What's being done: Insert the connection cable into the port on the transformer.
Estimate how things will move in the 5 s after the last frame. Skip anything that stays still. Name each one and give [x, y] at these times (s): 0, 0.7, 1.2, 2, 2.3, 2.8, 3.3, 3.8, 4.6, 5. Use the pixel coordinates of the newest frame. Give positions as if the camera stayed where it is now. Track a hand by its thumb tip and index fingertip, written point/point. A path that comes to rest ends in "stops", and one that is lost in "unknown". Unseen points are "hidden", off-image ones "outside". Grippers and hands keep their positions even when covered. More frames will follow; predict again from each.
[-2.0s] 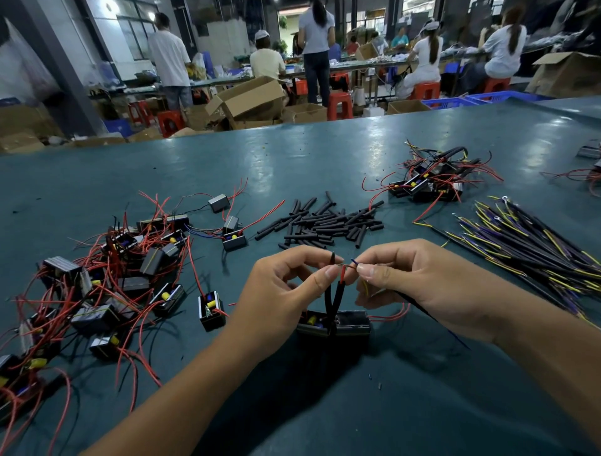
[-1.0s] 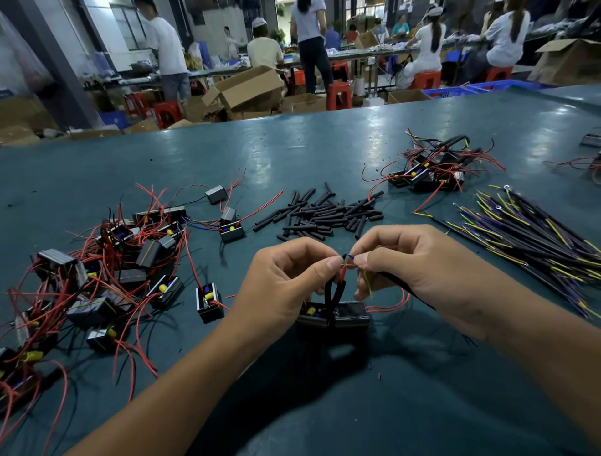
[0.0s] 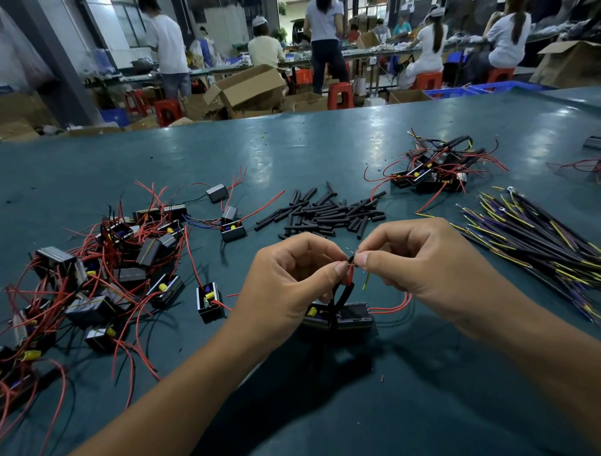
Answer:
black cable with yellow and purple leads: [396, 250] [393, 253] [396, 252] [395, 257] [392, 268] [381, 281] [384, 279] [389, 280] stops
left hand: [347, 267]/[346, 265] [347, 271]/[349, 270] [342, 272]/[353, 261] [321, 260]/[343, 243] [347, 256]/[340, 260] [332, 271]/[329, 289] [326, 274]/[331, 282] [334, 278]/[335, 273] [335, 274]/[343, 267] [340, 267]/[337, 265]
right hand: [352, 255]/[357, 266] [349, 261]/[354, 267] [349, 259]/[354, 267] [354, 267]/[357, 270] [349, 276]/[354, 282] [339, 293]/[343, 298] [343, 293]/[350, 296] [344, 295]/[352, 299] [349, 289]/[359, 294] [350, 289]/[358, 296]

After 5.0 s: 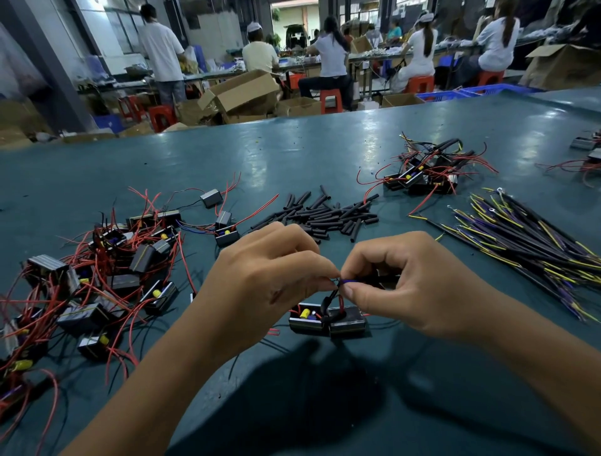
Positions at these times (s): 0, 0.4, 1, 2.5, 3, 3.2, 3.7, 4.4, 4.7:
left hand: [332, 270]/[329, 268] [335, 279]/[327, 293] [327, 285]/[321, 304] [337, 281]/[329, 290] [327, 266]/[326, 267] [328, 273]/[328, 276] [334, 280]/[330, 290] [327, 292]/[321, 309] [322, 294]/[318, 311]

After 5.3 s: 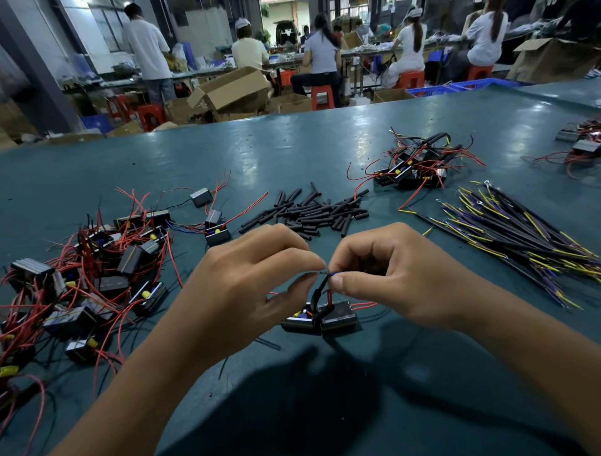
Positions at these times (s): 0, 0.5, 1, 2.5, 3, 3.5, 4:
black cable with yellow and purple leads: [374, 267] [370, 264] [368, 268] [352, 284] [378, 247] [379, 249] [375, 254]
left hand: [310, 266]/[312, 263] [311, 261]/[308, 265] [312, 274]/[310, 276] [310, 282]/[294, 307] [353, 290]/[323, 278] [333, 282]/[327, 280] [331, 284]/[327, 280]
right hand: [329, 283]/[336, 292] [325, 276]/[327, 281] [324, 279]/[329, 286] [312, 291]/[321, 297] [339, 246]/[344, 235] [346, 261]/[333, 262] [342, 271]/[348, 269]

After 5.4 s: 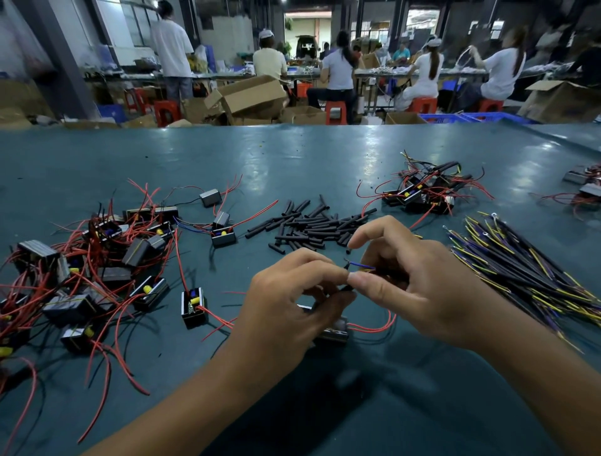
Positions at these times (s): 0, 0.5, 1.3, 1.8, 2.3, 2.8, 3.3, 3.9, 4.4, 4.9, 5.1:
black transformer pair with red wires: [330, 328] [329, 327] [326, 331] [323, 330] [324, 329] [326, 330] [321, 331] [321, 332] [316, 335] stops
black cable with yellow and purple leads: [393, 274] [397, 270] [393, 272] [382, 274] [371, 275] [376, 274] [391, 274] [386, 264] [389, 244] [389, 244] [363, 254]
left hand: [348, 291]/[351, 279] [344, 288]/[343, 280] [335, 298]/[334, 295] [336, 292]/[336, 284] [332, 285]/[334, 279] [338, 282]/[343, 278] [330, 287]/[338, 281] [342, 289]/[338, 269] [333, 269]/[325, 256] [339, 280]/[336, 276] [334, 279]/[340, 270]
right hand: [352, 275]/[350, 249] [361, 279]/[354, 262] [360, 276]/[357, 274] [359, 274]/[362, 279] [358, 270]/[357, 277] [352, 274]/[354, 269] [365, 275]/[361, 268] [362, 261]/[358, 262] [342, 265]/[351, 290] [339, 262]/[335, 285] [345, 261]/[345, 283]

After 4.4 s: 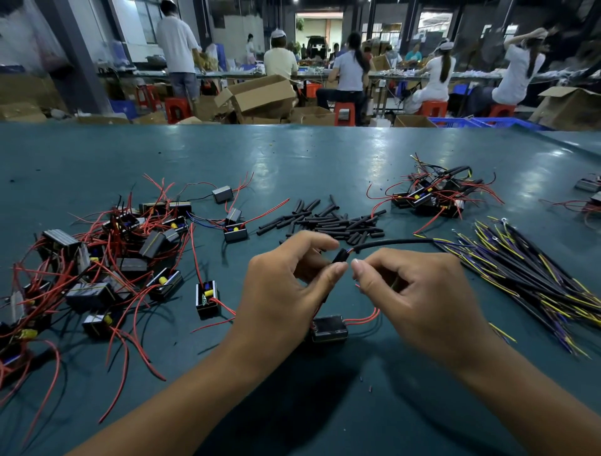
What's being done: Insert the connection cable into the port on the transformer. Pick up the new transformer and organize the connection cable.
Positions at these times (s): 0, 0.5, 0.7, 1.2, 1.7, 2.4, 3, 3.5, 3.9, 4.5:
black transformer pair with red wires: [328, 328] [330, 331] [329, 331] [323, 355] [347, 336] [440, 191] [437, 215] stops
black cable with yellow and purple leads: [404, 242] [404, 242] [377, 251] [359, 247] [396, 233] [450, 152] [457, 178] stops
black transformer with yellow part and red wires: [208, 299] [208, 299] [208, 299] [208, 299] [208, 299] [208, 299] [208, 299] [216, 302] [277, 307] [307, 303]
black transformer with yellow part and red wires: [164, 284] [164, 284] [164, 284] [164, 284] [164, 284] [164, 284] [164, 284] [182, 286] [197, 287] [219, 289]
left hand: [346, 265]/[339, 252] [352, 276]/[349, 272] [347, 275]/[353, 267] [347, 283]/[340, 264] [312, 249]/[321, 247] [312, 257]/[320, 261] [309, 263]/[309, 265] [236, 276]/[199, 264] [276, 281]/[261, 283] [224, 300]/[226, 281]
right hand: [356, 261]/[364, 286] [353, 258]/[348, 280] [358, 258]/[357, 279] [352, 267]/[355, 285] [384, 241]/[386, 252] [453, 130]/[460, 131] [324, 198]/[320, 188] [296, 270]/[295, 253] [324, 232]/[317, 240] [298, 303]/[313, 291]

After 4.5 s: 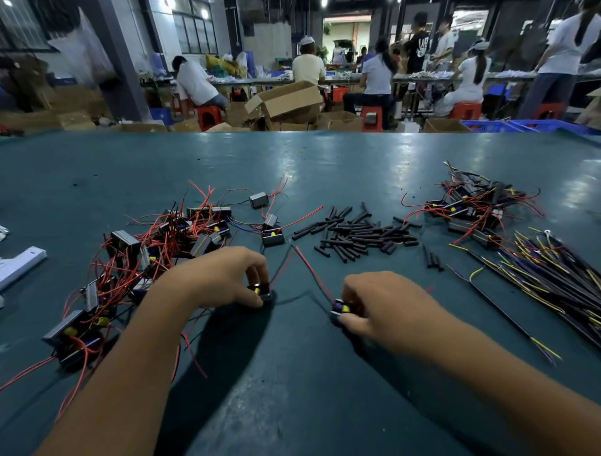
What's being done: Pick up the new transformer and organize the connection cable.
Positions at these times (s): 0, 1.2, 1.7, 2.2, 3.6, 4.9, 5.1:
black transformer with yellow part and red wires: [344, 311] [408, 323] [405, 321] [407, 317] [395, 321] [395, 330] [394, 331]
black transformer with yellow part and red wires: [259, 293] [299, 324] [306, 321] [305, 315] [327, 323] [335, 322] [334, 324]
short black heat-shrink tube: hidden hidden hidden hidden hidden [400, 252] [390, 260]
left hand: [263, 303]/[265, 286] [328, 307]/[327, 302] [324, 329]/[329, 291] [312, 325]/[318, 299] [346, 266]/[352, 280] [360, 279]/[376, 291] [361, 281]/[375, 292]
right hand: [333, 310]/[347, 300] [394, 305]/[392, 299] [402, 329]/[405, 311] [407, 321]/[405, 305] [354, 240]/[356, 239] [392, 257]/[388, 257] [383, 264]/[379, 265]

